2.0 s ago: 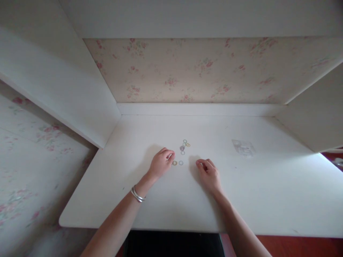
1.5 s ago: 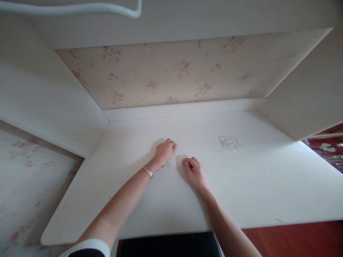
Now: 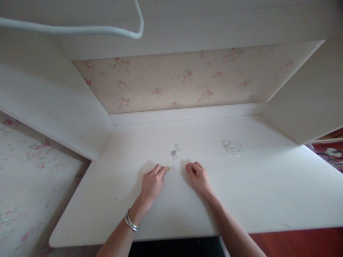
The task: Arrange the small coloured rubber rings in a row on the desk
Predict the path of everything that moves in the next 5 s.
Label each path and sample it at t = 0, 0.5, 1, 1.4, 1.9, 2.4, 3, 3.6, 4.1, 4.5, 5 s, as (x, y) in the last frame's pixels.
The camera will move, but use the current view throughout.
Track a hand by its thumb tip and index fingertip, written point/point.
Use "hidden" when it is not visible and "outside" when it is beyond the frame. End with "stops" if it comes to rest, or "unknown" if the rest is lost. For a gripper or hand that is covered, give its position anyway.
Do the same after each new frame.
yellow rubber ring: (180, 149) (180, 149) (181, 153) (168, 168) stops
blue-grey rubber ring: (175, 157) (175, 157) (175, 157) (175, 157) (175, 157) (175, 157) (175, 157) (174, 166) stops
left hand: (165, 172)/(167, 171) (153, 188)/(155, 187) (150, 188)/(153, 188) (150, 188)/(154, 188) (152, 185)/(155, 187) (172, 163)/(173, 163) (176, 159)/(176, 161) (174, 168)/(175, 170) (169, 166)/(170, 168) (152, 183)/(154, 183) (150, 184)/(152, 184)
right hand: (188, 167)/(186, 168) (182, 157)/(180, 153) (181, 156)/(180, 158) (169, 168)/(168, 170) (175, 164)/(173, 165) (186, 166)/(184, 166) (189, 164)/(185, 165) (188, 165)/(185, 165) (188, 165)/(185, 166) (182, 157)/(179, 155) (180, 153)/(179, 154)

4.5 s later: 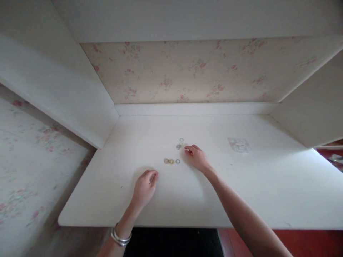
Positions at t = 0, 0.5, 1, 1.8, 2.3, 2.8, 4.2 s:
pale translucent rubber ring: (181, 144) (184, 146) (184, 160) stops
left hand: (157, 174)/(159, 174) (155, 175)/(157, 175) (155, 176)/(158, 176) (156, 177)/(158, 177) (155, 177)/(158, 177) (157, 177)/(159, 177) (184, 146)/(185, 148)
right hand: (187, 151)/(184, 149) (186, 147)/(184, 148) (185, 159)/(183, 160) (186, 148)/(184, 145) (184, 143)/(183, 145) (191, 152)/(188, 153) (198, 156)/(194, 156)

